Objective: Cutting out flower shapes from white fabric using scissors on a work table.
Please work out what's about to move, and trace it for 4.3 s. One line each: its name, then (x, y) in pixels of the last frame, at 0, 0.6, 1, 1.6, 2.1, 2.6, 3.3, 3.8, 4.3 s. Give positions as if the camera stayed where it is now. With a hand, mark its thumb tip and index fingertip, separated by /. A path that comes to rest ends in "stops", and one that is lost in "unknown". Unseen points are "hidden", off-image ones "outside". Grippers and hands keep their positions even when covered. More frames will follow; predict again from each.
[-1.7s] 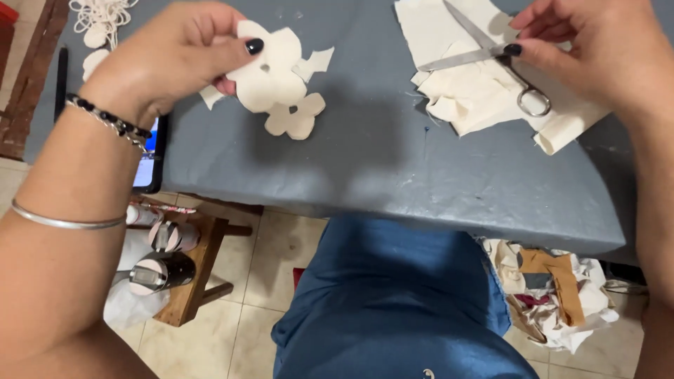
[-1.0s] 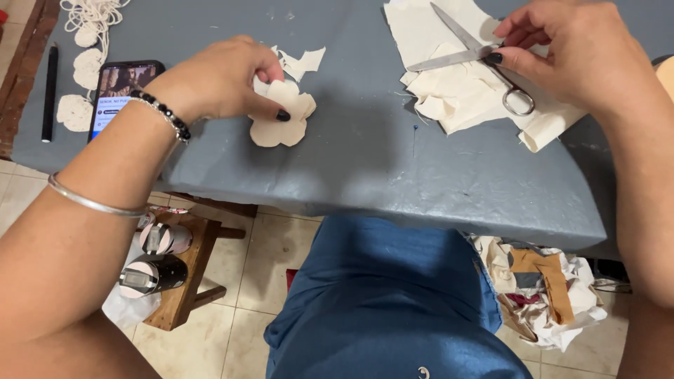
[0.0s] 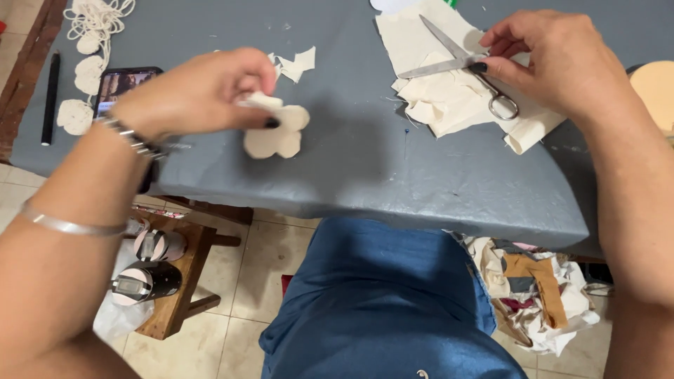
large white fabric flower: (269, 128) (200, 154) stops
small white fabric flower: (293, 120) (213, 136) stops
metal scissors: (469, 62) (469, 62) (469, 62) (469, 66) (486, 62) (544, 32) (495, 30) (499, 33) (517, 55)
jagged white fabric scrap: (282, 66) (242, 83) (210, 34) (199, 72) stops
ragged white fabric strip: (434, 98) (434, 98) (434, 98) (434, 98) (455, 86) (429, 73) (401, 105) (268, 82) (281, 74)
left hand: (267, 126)/(267, 105) (234, 90)/(214, 59) (196, 17)/(188, 10) (358, 99)/(362, 77) (422, 95)/(421, 106) (379, 99)/(396, 100) (381, 96)/(397, 87) (238, 30)/(257, 35) (280, 95)/(294, 76)
right hand: (489, 62)/(488, 48) (494, 62)/(490, 46) (517, 49)/(506, 39) (504, 110)/(483, 54) (525, 87)/(511, 60) (532, 11)/(524, 46) (506, 73)/(510, 50) (515, 69)/(515, 54) (512, 75)/(526, 70)

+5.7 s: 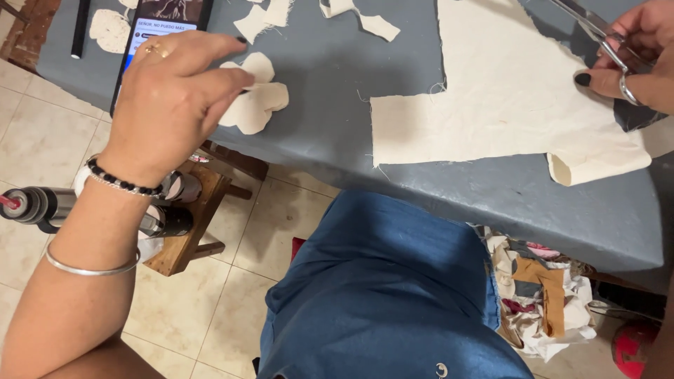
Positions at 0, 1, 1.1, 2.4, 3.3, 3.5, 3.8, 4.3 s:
small white fabric flower: (261, 82) (407, 127) (407, 127) (458, 34) (474, 105) (445, 136) (454, 144) (459, 150)
metal scissors: (600, 28) (596, 40) (596, 39) (583, 20) (643, 53) (670, 68) (580, 254) (531, 273)
large white fabric sheet: (511, 100) (511, 100) (511, 100) (511, 100) (571, 100) (521, 118) (519, 120) (509, 125)
left hand: (245, 76)/(251, 80) (406, 116)/(415, 76) (402, 105)/(416, 91) (450, 14)/outside (473, 109)/(473, 76) (435, 158)/(409, 87) (424, 188)/(443, 179) (376, 158)/(422, 164)
right hand: (582, 79)/(607, 50) (594, 67)/(612, 67) (593, 68)/(623, 70) (589, 74)/(610, 48) unknown

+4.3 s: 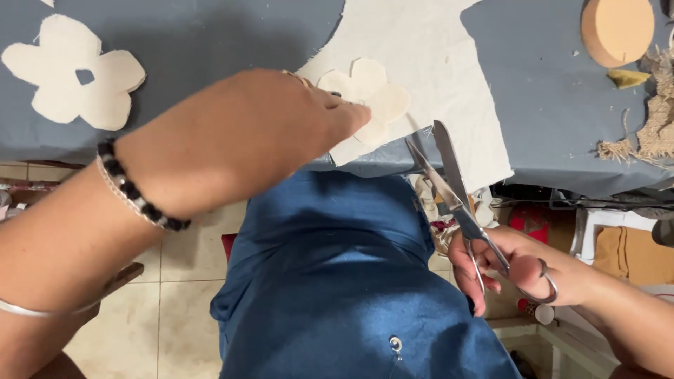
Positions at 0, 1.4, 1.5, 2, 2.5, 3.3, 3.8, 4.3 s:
small white fabric flower: (365, 100) (345, 89) (343, 93) (343, 96) (340, 94) (340, 92) (347, 110) (353, 116)
metal scissors: (461, 213) (447, 205) (447, 205) (433, 191) (430, 185) (432, 169) (427, 165) (428, 166)
large white fabric sheet: (416, 68) (416, 68) (416, 68) (406, 58) (403, 54) (406, 52) (420, 74) (425, 79)
left hand: (279, 132)/(333, 126) (406, 214)/(390, 118) (407, 219)/(390, 122) (405, 190)/(387, 124) (405, 175)/(385, 122) (375, 116)/(383, 101) (387, 138)/(392, 133) (387, 141)/(393, 137)
right hand: (539, 264)/(481, 282) (498, 266)/(465, 276) (494, 264)/(465, 279) (442, 249)/(456, 261) (441, 245)/(453, 257) (453, 221)/(460, 242) (450, 222)/(450, 251) (437, 216)/(448, 237)

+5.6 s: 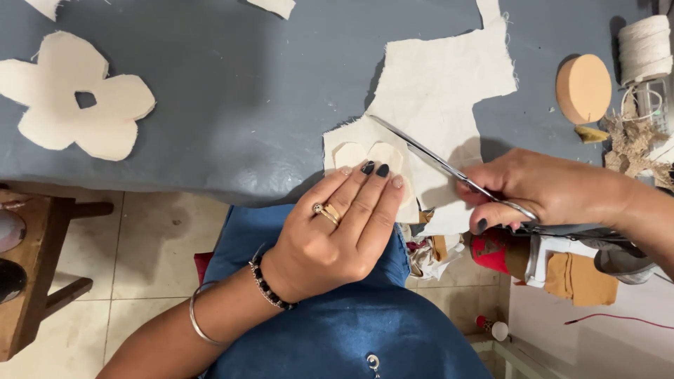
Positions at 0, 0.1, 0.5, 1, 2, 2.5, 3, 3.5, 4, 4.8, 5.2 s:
small white fabric flower: (369, 159) (369, 159) (360, 163) (362, 171) outside outside outside outside outside outside outside
metal scissors: (448, 168) (441, 163) (428, 158) (409, 145) outside outside outside outside outside outside outside
large white fabric sheet: (434, 111) (434, 110) (438, 129) stops
small squarish white fabric piece: hidden hidden (357, 151) (359, 160) outside outside outside outside outside outside outside
left hand: (399, 191)/(398, 183) (398, 193)/(398, 187) (386, 199)/(388, 192) (380, 215)/(386, 205) (535, 12)/outside outside outside outside outside outside outside
right hand: (471, 220)/(484, 215) (468, 219)/(481, 213) (456, 221)/(470, 205) (435, 208)/(450, 203) outside outside outside outside outside outside outside

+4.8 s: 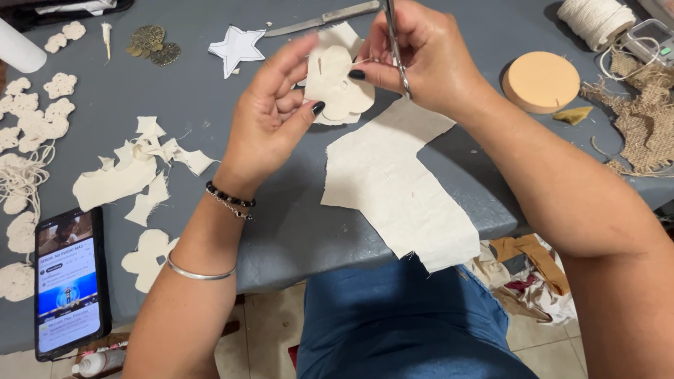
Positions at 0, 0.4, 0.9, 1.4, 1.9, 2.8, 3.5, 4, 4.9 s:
small white fabric flower: (339, 82) (333, 79) (334, 70) (329, 81) (219, 37) (212, 58) (207, 53) (207, 60) (249, 78)
metal scissors: (392, 23) (414, 21) (416, 16) (397, 47) (317, 86) (307, 86) (312, 86) (313, 88) (305, 91)
small squarish white fabric piece: (338, 69) (333, 60) (330, 56) (324, 76) (223, 41) (226, 58) (218, 52) (216, 55) (252, 69)
left hand: (315, 103)/(314, 52) (296, 97)/(323, 78) (310, 102)/(320, 72) (333, 115)/(344, 97) (258, 62)/(244, 27) (253, 68)/(236, 31) (245, 64)/(230, 26) (230, 63)/(155, 13) (260, 65)/(250, 34)
right hand: (351, 72)/(383, 55) (368, 49)/(391, 29) (354, 67)/(383, 46) (349, 77)/(374, 60) (313, 159)/(324, 128) (306, 157)/(334, 139) (317, 156)/(347, 137) (326, 165)/(353, 137) (303, 167)/(325, 153)

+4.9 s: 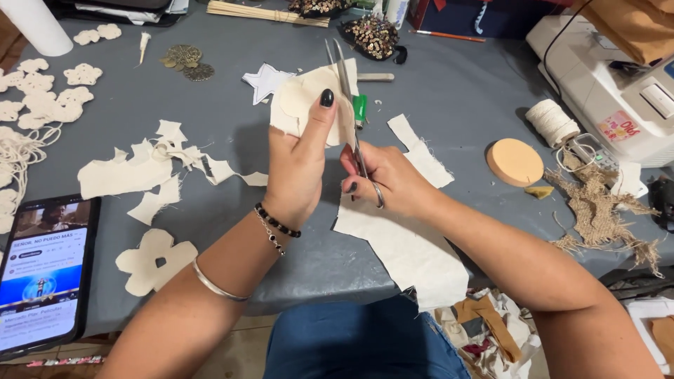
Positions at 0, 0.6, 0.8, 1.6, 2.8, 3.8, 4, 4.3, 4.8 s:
small white fabric flower: (311, 103) (311, 102) (309, 100) (303, 89) (355, 132) (328, 91) (326, 91) (327, 91) (317, 84)
metal scissors: (352, 124) (354, 121) (355, 120) (360, 118) (410, 95) (362, 131) (361, 125) stops
small squarish white fabric piece: (316, 97) (314, 97) (313, 97) (308, 90) (356, 118) (332, 74) (331, 76) (331, 76) (321, 69)
left hand: (329, 95)/(318, 70) (326, 98)/(316, 72) (322, 100)/(312, 76) (324, 91)/(311, 70) (352, 141)/(354, 133) (321, 87)/(312, 114) (320, 88)/(315, 112) (321, 89)/(316, 110) (314, 82)/(306, 112)
right hand: (338, 187)/(353, 181) (340, 185)/(356, 179) (345, 186)/(363, 176) (352, 182)/(372, 175) (373, 141)/(376, 126) (354, 189)/(361, 178) (354, 187)/(362, 178) (356, 190)/(363, 179) (350, 184)/(370, 179)

